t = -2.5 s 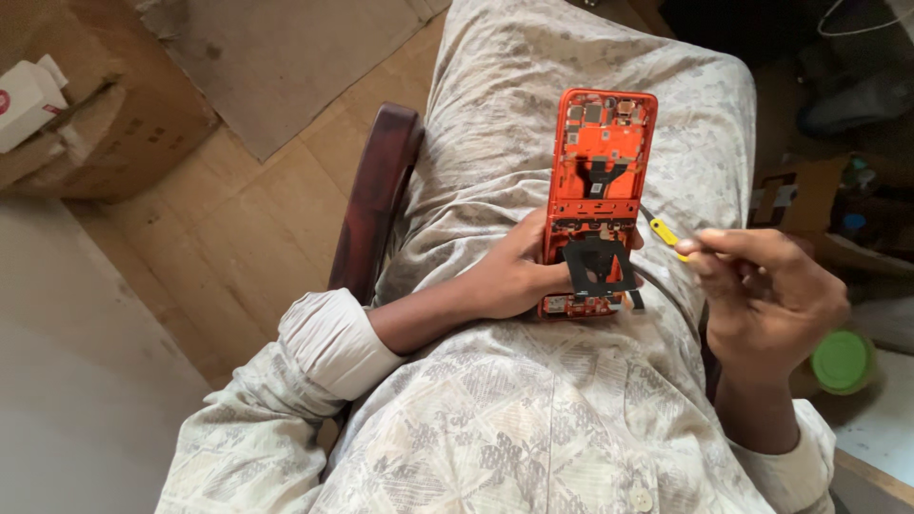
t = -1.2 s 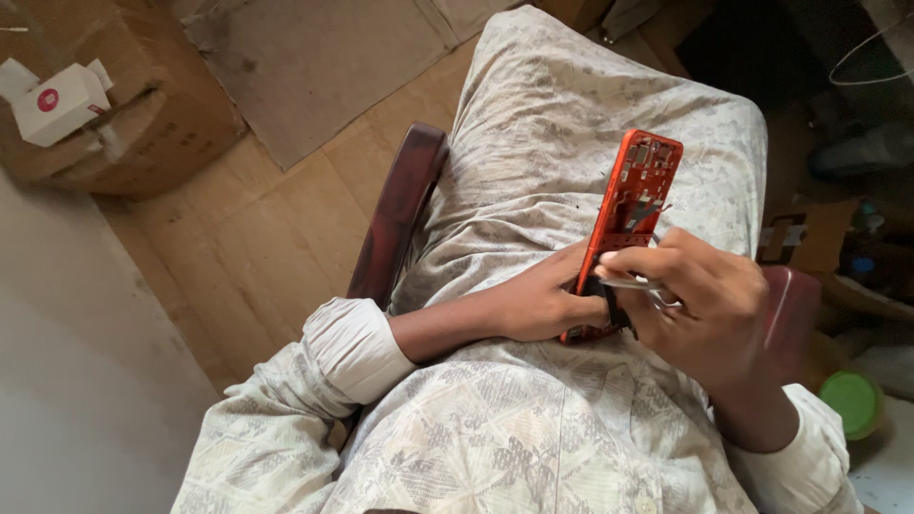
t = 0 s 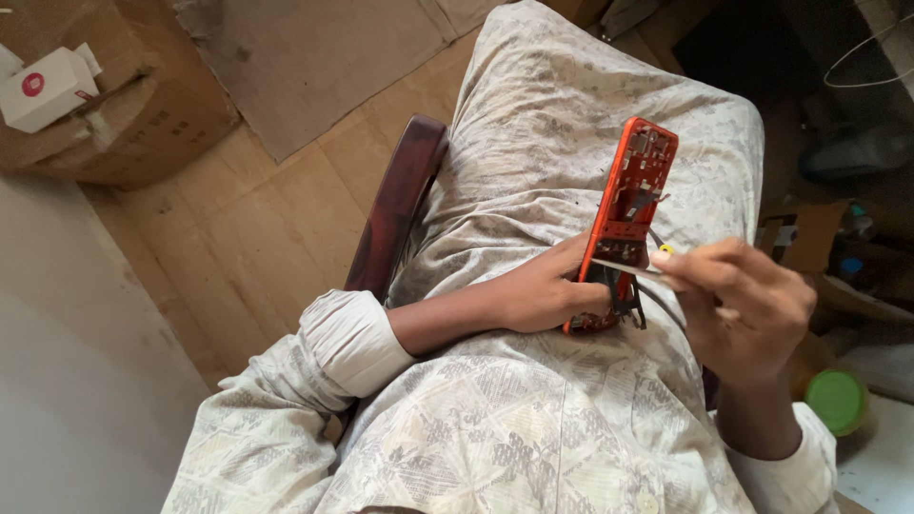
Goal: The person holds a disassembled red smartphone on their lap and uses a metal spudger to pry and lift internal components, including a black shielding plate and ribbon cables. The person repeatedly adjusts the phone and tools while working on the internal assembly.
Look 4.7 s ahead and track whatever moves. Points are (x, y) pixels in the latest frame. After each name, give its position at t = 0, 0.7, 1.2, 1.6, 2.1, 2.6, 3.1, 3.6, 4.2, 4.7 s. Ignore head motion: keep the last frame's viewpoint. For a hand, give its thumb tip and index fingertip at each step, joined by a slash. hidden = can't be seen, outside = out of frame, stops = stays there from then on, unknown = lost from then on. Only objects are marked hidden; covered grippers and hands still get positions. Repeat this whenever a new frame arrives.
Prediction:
red disassembled smartphone: (621, 228) (625, 232) (615, 220) (606, 218) (604, 221) (598, 213) (598, 211) (597, 209) (587, 197) (591, 198)
metal tweezers (spudger): (640, 273) (639, 265) (694, 268) (683, 276) (670, 271) (617, 251) (600, 246) (610, 240) (619, 247) (618, 241)
left hand: (605, 299)/(639, 254) (583, 323)/(651, 256) (573, 299)/(647, 249) (543, 173)/(646, 197) (546, 166)/(647, 194) (553, 169)/(637, 192) (559, 171)/(638, 220) (553, 173)/(634, 202) (563, 194)/(599, 148) (577, 193)/(616, 156)
right hand: (665, 263)/(667, 252) (646, 275)/(665, 248) (706, 279)/(705, 271) (683, 282)/(690, 277) (672, 280)/(677, 269) (631, 267)/(635, 246) (612, 259)/(615, 238) (622, 251)/(628, 231) (590, 240)/(602, 230) (613, 247)/(615, 252)

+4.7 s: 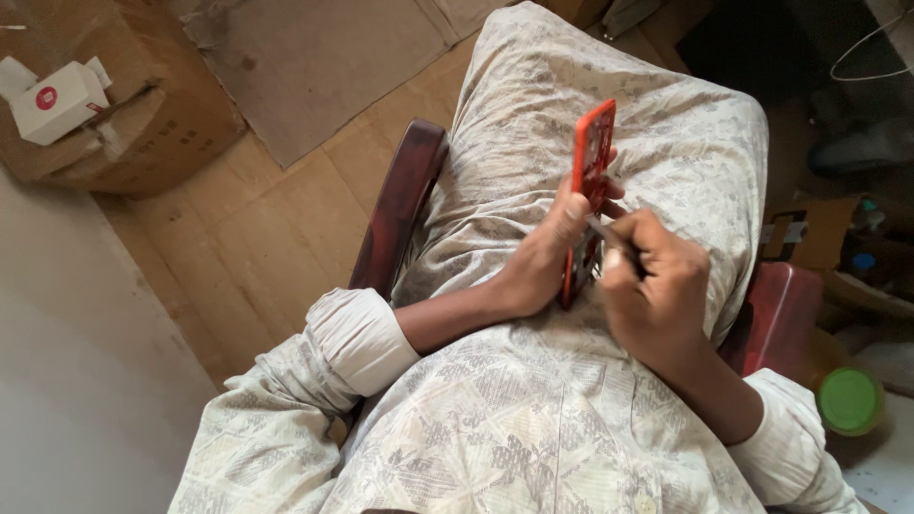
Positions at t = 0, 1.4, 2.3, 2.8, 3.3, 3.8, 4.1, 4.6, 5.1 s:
red disassembled smartphone: (588, 200) (603, 229) (545, 175) (530, 216) (527, 209) stops
metal tweezers (spudger): (617, 243) (622, 240) (649, 229) (658, 243) (654, 270) (669, 229) (674, 227) (677, 241) (666, 236)
left hand: (575, 195)/(615, 157) (569, 163)/(656, 184) (530, 126)/(555, 155) (548, 180)/(550, 171) (623, 252)/(635, 226) (637, 261)/(639, 250) (624, 255)/(631, 275) (632, 273)/(641, 282) (631, 268)/(618, 283)
right hand: (613, 248)/(615, 253) (640, 246)/(641, 227) (659, 242)/(655, 228) (667, 225)/(652, 222) (671, 228)/(663, 218) (701, 221)/(695, 210) (702, 223)/(690, 208) (715, 226)/(699, 225) (722, 211)/(713, 215)

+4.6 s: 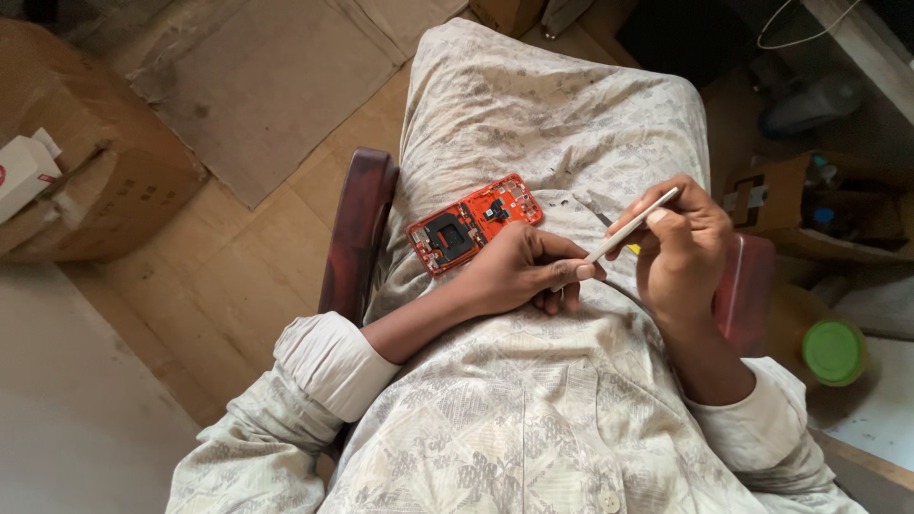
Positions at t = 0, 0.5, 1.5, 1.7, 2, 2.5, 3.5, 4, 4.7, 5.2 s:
red disassembled smartphone: (474, 224) (474, 224) (474, 224) (474, 224) (474, 224) (474, 224) (474, 224) (474, 224) (481, 225) (494, 215)
metal tweezers (spudger): (627, 228) (614, 226) (606, 222) (607, 220) (608, 218) (601, 206) (609, 228) (602, 200) (713, 211) (654, 211)
left hand: (589, 267)/(601, 274) (586, 262)/(578, 278) (571, 264)/(577, 261) (571, 262)/(577, 259) (569, 258)/(575, 251) (572, 244)/(563, 261) (567, 249)/(574, 274) (560, 232)/(561, 265) (465, 201)/(442, 187) (473, 211)/(466, 201)
right hand: (659, 209)/(644, 210) (662, 194)/(655, 199) (749, 156)/(732, 197) (665, 197)/(653, 191) (660, 184)/(654, 183) (679, 170)/(663, 200) (685, 190)/(681, 195) (635, 203)/(662, 161) (657, 179)/(638, 176) (624, 186)/(607, 192)

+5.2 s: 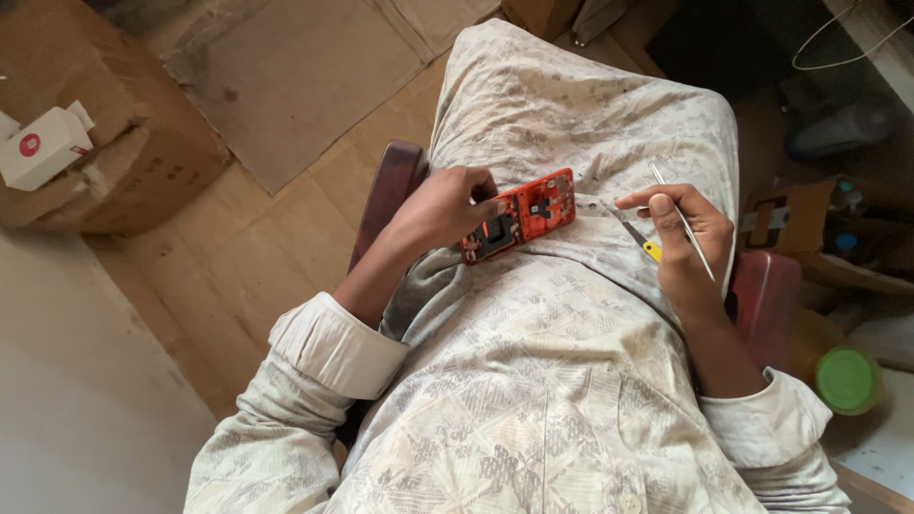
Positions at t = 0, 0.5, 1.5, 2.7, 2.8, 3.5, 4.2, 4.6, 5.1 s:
red disassembled smartphone: (518, 216) (575, 230) (578, 221) (614, 288) (616, 289) (614, 293) stops
metal tweezers (spudger): (683, 221) (738, 251) (693, 284) (715, 290) (718, 293) (720, 280) (721, 284) (709, 272) (721, 287)
left hand: (498, 210)/(490, 200) (557, 185)/(544, 196) (528, 111)/(620, 111) (542, 191)/(643, 194) (541, 194)/(646, 199) (539, 201)/(636, 210) (543, 201)/(642, 206) (538, 201)/(630, 202) (548, 197)/(649, 205)
right hand: (654, 195)/(635, 199) (703, 197)/(671, 188) (629, 259)/(627, 231) (689, 263)/(709, 251) (687, 261)/(706, 248) (679, 255)/(701, 245) (689, 256)/(710, 252) (676, 250)/(689, 250) (689, 256)/(713, 254)

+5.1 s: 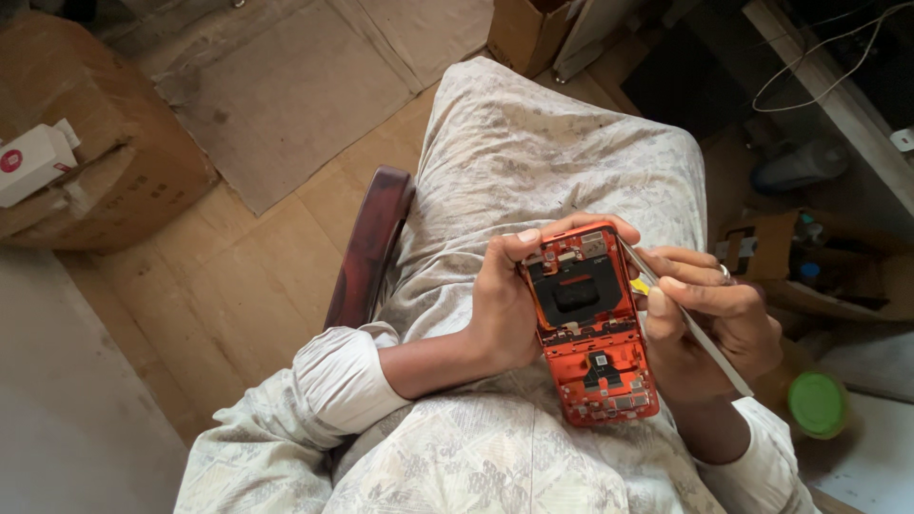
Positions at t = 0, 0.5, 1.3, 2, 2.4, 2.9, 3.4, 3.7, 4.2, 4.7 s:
red disassembled smartphone: (588, 326) (588, 325) (584, 321) (541, 299) (508, 288) (514, 290) (526, 302) stops
metal tweezers (spudger): (685, 317) (682, 307) (675, 291) (679, 258) (723, 296) (652, 285) (630, 256) stops
left hand: (531, 232)/(622, 242) (529, 233)/(612, 234) (526, 227)/(606, 227) (542, 185)/(622, 217) (535, 181)/(599, 231) (530, 181)/(596, 232) (530, 193)/(605, 230) (537, 195)/(609, 233) stops
right hand: (658, 288)/(679, 287) (651, 279)/(663, 279) (644, 271)/(656, 265) (674, 239)/(657, 236) (697, 282)/(666, 243) (685, 314)/(657, 254) (635, 263)/(638, 253) (639, 267)/(637, 255) (627, 267)/(631, 253) (640, 265)/(642, 258)

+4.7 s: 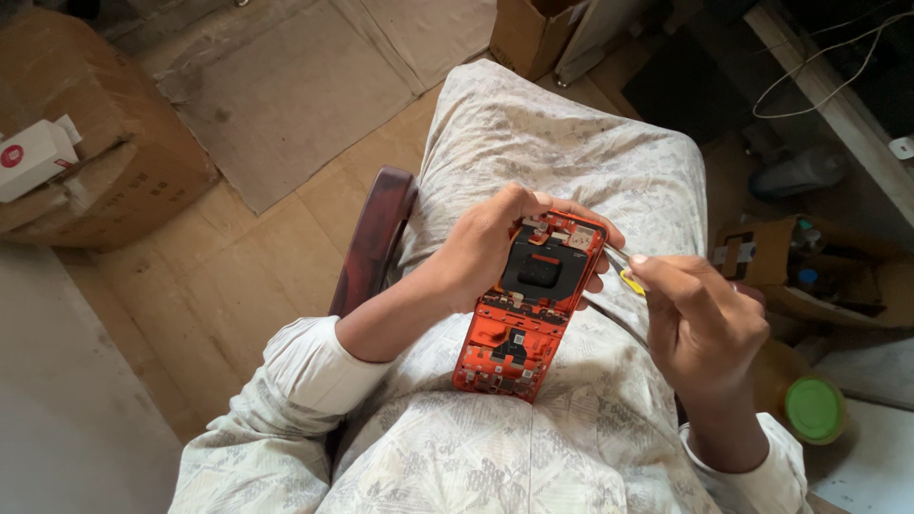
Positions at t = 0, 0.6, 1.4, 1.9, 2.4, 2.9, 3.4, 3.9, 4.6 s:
right hand: (641, 265)/(643, 258) (638, 273)/(635, 262) (621, 268)/(632, 254) (637, 265)/(637, 242) (631, 265)/(638, 252) (635, 267)/(633, 246) (642, 263)/(644, 251) (636, 267)/(633, 255) (624, 269)/(623, 258)

